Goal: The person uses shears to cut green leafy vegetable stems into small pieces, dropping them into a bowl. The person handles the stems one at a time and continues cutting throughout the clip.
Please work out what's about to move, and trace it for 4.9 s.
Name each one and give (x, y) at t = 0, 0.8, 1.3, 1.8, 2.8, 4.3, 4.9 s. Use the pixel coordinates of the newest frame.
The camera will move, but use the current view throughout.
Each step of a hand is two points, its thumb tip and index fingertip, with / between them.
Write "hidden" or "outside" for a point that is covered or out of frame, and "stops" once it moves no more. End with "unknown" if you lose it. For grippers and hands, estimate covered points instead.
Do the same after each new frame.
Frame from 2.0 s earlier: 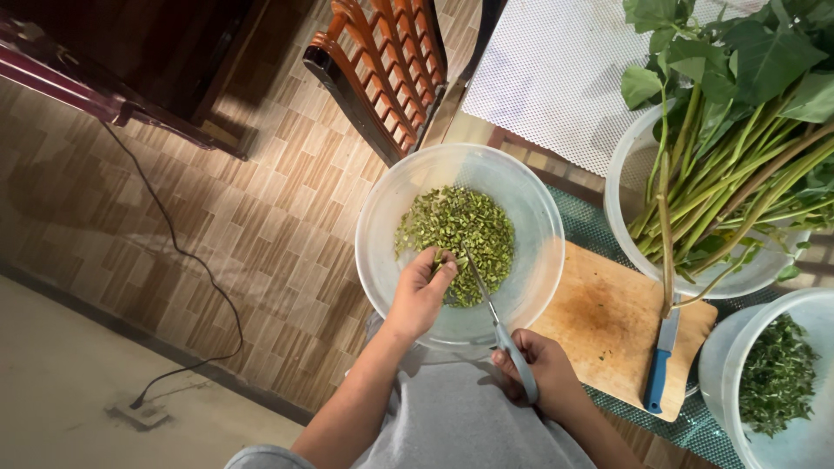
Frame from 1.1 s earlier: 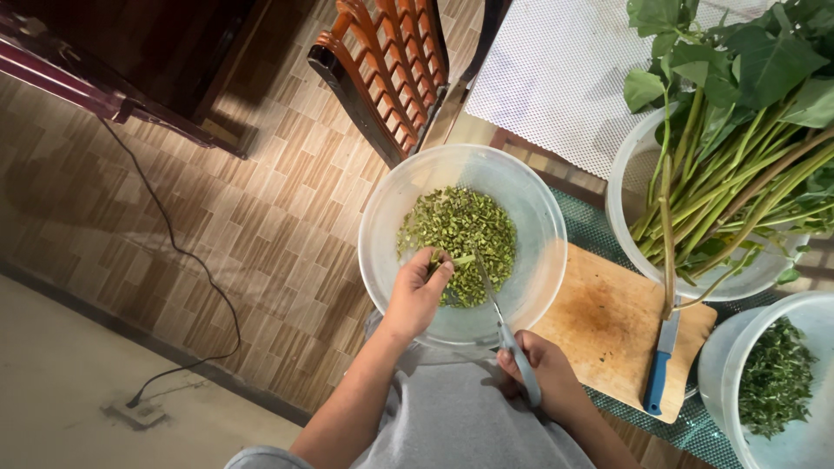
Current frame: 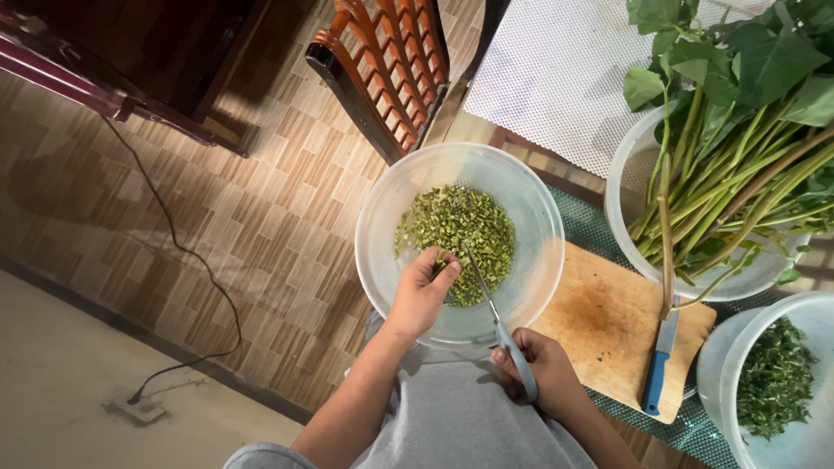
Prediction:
right hand: (496, 351)/(508, 362) (494, 357)/(510, 365) (496, 355)/(513, 364) (497, 354)/(513, 363) (498, 347)/(507, 358) (492, 341)/(509, 355) (491, 330)/(499, 347)

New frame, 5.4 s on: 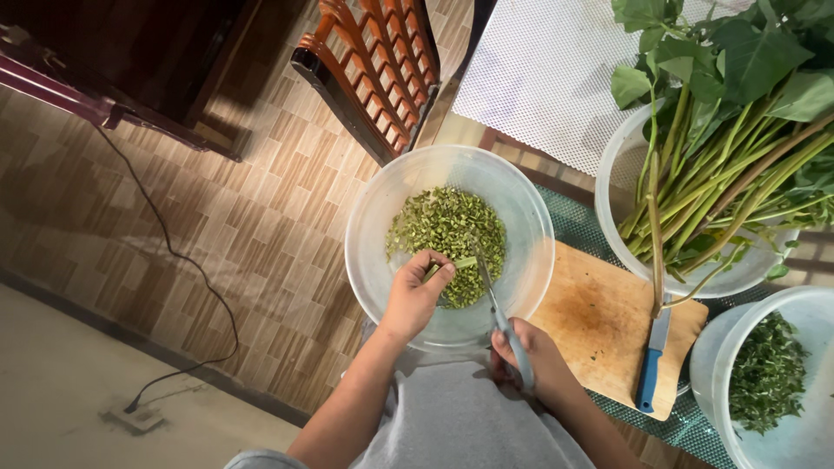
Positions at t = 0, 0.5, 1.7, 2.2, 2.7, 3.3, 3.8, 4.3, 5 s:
gray-handled shears: (498, 313) (492, 309) (490, 310) (490, 313) (494, 321) (496, 317) (497, 316) (492, 330) (502, 318)
small bunch of green stems: (446, 267) (445, 269) (438, 270) (437, 270) (435, 266) (433, 259) (431, 253) (447, 273) (439, 262)
left hand: (451, 267)/(450, 270) (454, 270)/(452, 274) (457, 269)/(454, 272) (457, 268)/(453, 272) (454, 264)/(452, 268) (443, 263)/(444, 264) (438, 255)/(443, 263) (450, 275)/(453, 281) (447, 264)/(447, 270)
right hand: (492, 332)/(498, 350) (489, 330)/(496, 347) (488, 330)/(494, 349) (484, 337)/(495, 351) (487, 344)/(501, 356) (491, 343)/(505, 356) (492, 344)/(508, 357) (489, 356)/(510, 363) (497, 345)/(509, 354)

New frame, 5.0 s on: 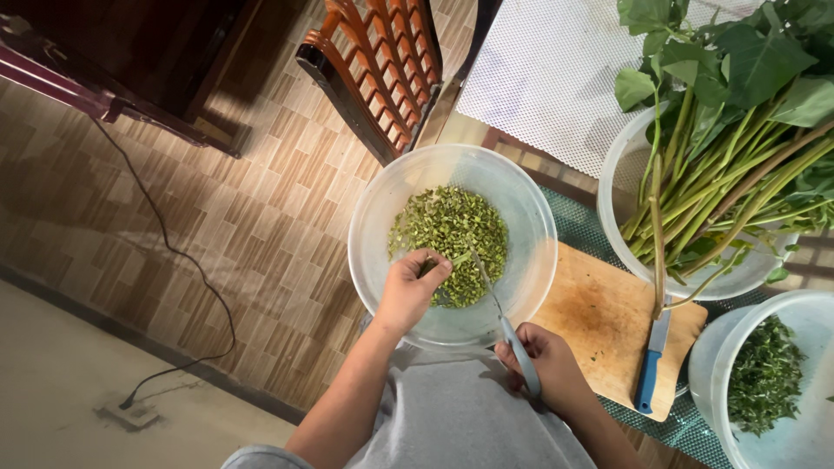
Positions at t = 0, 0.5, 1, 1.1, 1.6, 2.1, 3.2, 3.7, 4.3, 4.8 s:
left hand: (448, 264)/(448, 270) (452, 266)/(451, 273) (449, 265)/(451, 270) (449, 264)/(450, 271) (453, 267)/(453, 273) (450, 264)/(449, 272) (450, 263)/(450, 271) (449, 262)/(447, 269) (430, 265)/(450, 259) (444, 261)/(439, 235)

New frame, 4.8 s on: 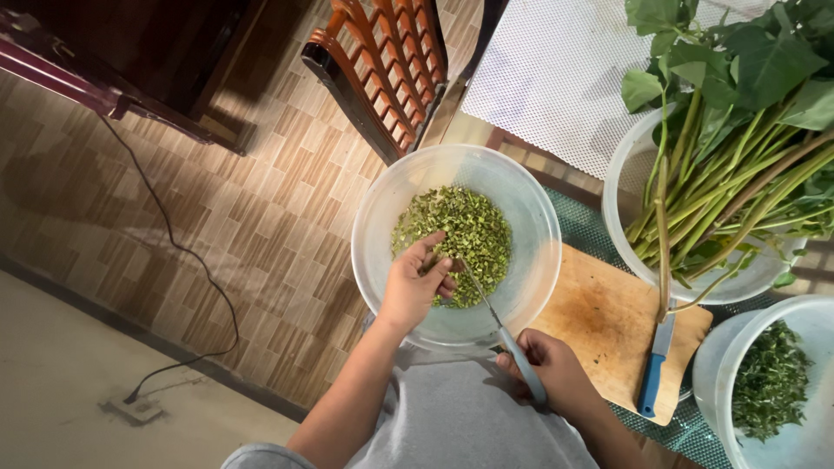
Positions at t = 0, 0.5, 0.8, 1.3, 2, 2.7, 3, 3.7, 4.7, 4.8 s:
gray-handled shears: (503, 330) (505, 324) (507, 322) (506, 322) (502, 321) (492, 317) (492, 315) (478, 313) (463, 317) (468, 317)
left hand: (448, 260)/(443, 234) (441, 253)/(453, 255) (450, 268)/(448, 274) (453, 269)/(450, 275) (456, 271)/(453, 277) (461, 270)/(457, 277) (457, 267)/(454, 274) (450, 268)/(445, 274) stops
right hand: (499, 357)/(518, 365) (502, 354)/(517, 362) (504, 353)/(513, 360) (501, 347)/(509, 357) (495, 345)/(502, 354) (486, 339)/(497, 351) (488, 339)/(504, 353) (470, 337)/(477, 351) (455, 343)/(463, 356) (459, 342)/(467, 355)

